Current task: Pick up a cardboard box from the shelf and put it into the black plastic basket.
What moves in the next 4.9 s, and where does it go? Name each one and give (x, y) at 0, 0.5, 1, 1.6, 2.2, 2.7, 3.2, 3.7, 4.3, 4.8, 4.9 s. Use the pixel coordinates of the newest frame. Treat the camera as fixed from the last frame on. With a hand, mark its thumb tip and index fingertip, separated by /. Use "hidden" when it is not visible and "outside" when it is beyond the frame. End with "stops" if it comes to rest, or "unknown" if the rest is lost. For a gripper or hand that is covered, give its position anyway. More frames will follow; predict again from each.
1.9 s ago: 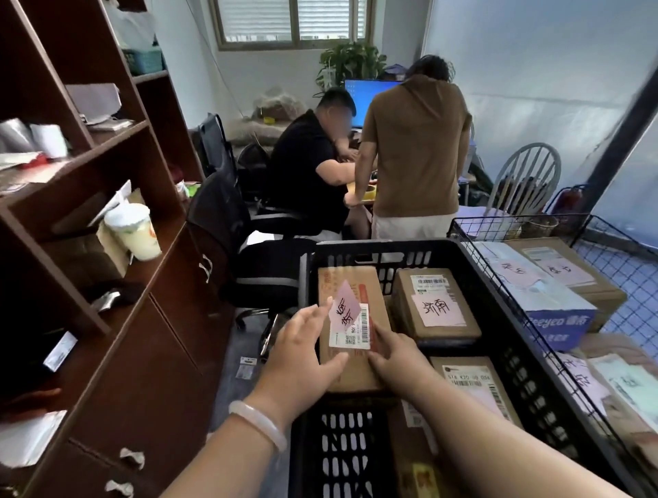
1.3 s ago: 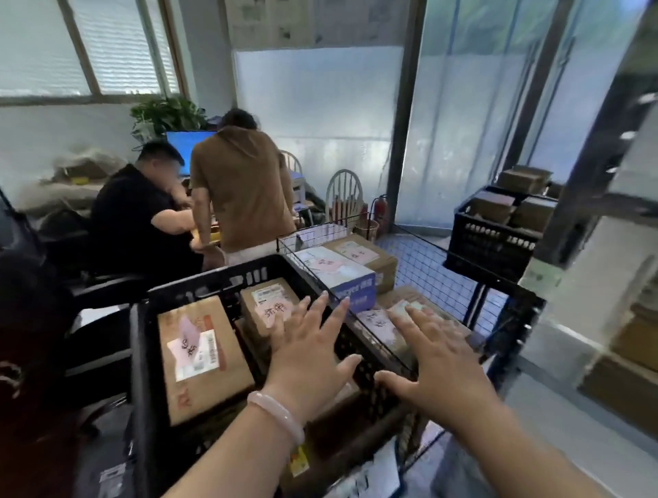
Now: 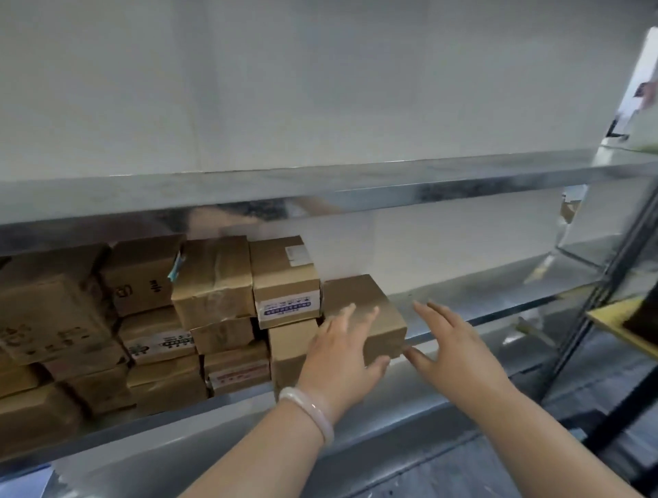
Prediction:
large cardboard box with pink note: (363, 310) (363, 310) (354, 313) (370, 313) (401, 314) (305, 442) hidden outside hidden hidden hidden
left hand: (388, 353)/(377, 301) (384, 334)/(374, 298) (380, 330)/(361, 301) (389, 320)/(358, 301) (443, 340)/(399, 306) outside/(253, 492) unknown
right hand: (403, 345)/(414, 297) (390, 318)/(400, 286) (384, 316)/(389, 288) (407, 313)/(403, 298) (484, 310)/(456, 287) outside/(381, 410) unknown

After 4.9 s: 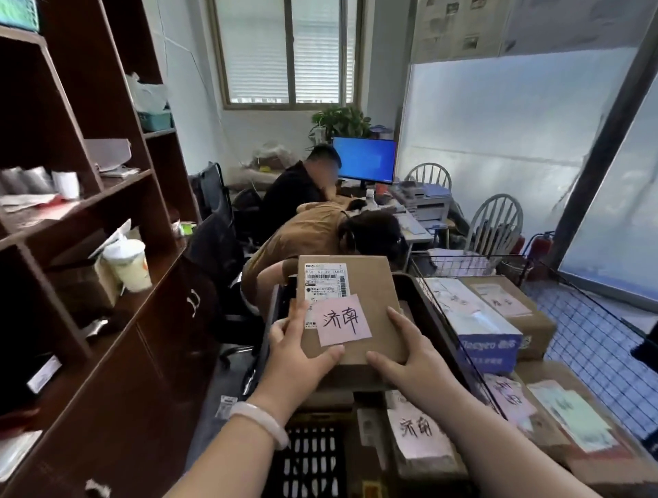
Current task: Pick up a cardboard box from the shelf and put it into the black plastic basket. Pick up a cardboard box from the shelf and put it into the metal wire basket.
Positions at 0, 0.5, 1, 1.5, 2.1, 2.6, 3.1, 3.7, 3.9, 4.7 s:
large cardboard box with pink note: (347, 318) (320, 313) stops
left hand: (338, 347)/(303, 296) (312, 319)/(286, 290) (347, 320)/(333, 278) outside unknown
right hand: (366, 354)/(388, 305) (335, 329)/(352, 302) (359, 341)/(380, 296) outside unknown

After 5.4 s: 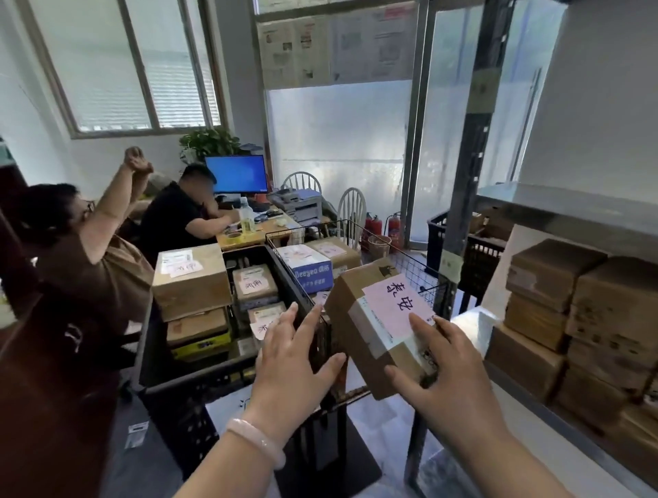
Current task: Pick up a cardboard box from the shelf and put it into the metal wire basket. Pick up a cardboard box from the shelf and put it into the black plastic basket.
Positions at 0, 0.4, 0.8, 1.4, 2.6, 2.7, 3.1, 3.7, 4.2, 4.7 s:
small cardboard box with blue-white end label and pink note: (386, 327) (344, 271) (376, 251) (372, 268) stops
left hand: (339, 349)/(316, 296) (310, 311)/(291, 273) (330, 282)/(313, 251) (343, 271)/(331, 247) (568, 382)/(580, 324) (621, 410)/(639, 345) outside outside outside outside
right hand: (389, 371)/(414, 311) (346, 299)/(364, 260) (370, 259)/(387, 243) (363, 275)/(378, 260) (569, 403)/(638, 352) (637, 433)/outside outside outside unknown

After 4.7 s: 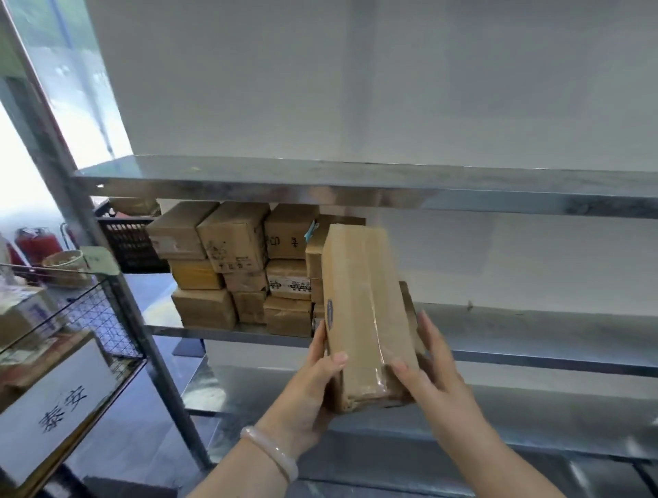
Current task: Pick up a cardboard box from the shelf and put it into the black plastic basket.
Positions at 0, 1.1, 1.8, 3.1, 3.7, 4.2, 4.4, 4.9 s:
long cardboard box with blue shield logo and pink note: (367, 316) outside outside outside outside stops
left hand: (361, 361)/(345, 317) outside outside outside outside (94, 338)/(86, 282) (165, 341)/(172, 280) (350, 334)/(342, 291)
right hand: (391, 367)/(415, 311) outside outside outside outside (107, 354)/(127, 289) (199, 353)/(225, 290) (367, 342)/(398, 302)

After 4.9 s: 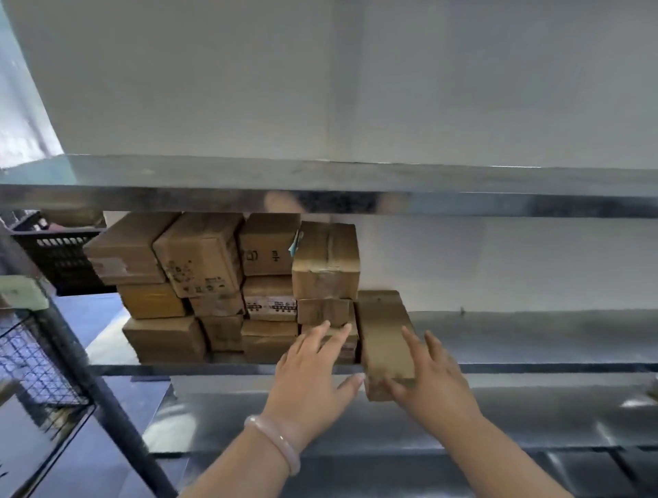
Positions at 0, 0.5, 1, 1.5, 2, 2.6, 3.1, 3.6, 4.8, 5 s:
long taped cardboard box with blue note: (387, 339) (393, 331) (448, 333) (351, 351) outside outside hidden hidden hidden hidden
left hand: (360, 370)/(346, 316) (356, 381)/(342, 342) (425, 371)/(388, 319) (323, 382)/(302, 328) outside/(52, 416) outside outside unknown
right hand: (377, 374)/(407, 322) (368, 371)/(393, 330) (424, 417)/(461, 347) (378, 442)/(423, 343) outside/(111, 425) outside unknown

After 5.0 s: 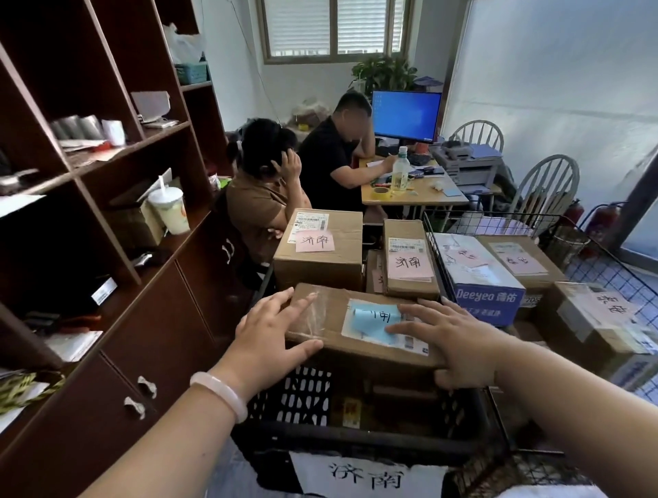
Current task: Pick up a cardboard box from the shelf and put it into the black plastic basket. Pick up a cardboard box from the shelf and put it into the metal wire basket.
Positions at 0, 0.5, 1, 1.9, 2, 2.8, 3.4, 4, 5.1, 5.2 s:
left hand: (320, 337)/(312, 288) (343, 353)/(340, 298) (439, 426)/(450, 352) unknown
right hand: (431, 376)/(386, 323) (425, 375)/(406, 311) (479, 464)/(512, 383) unknown

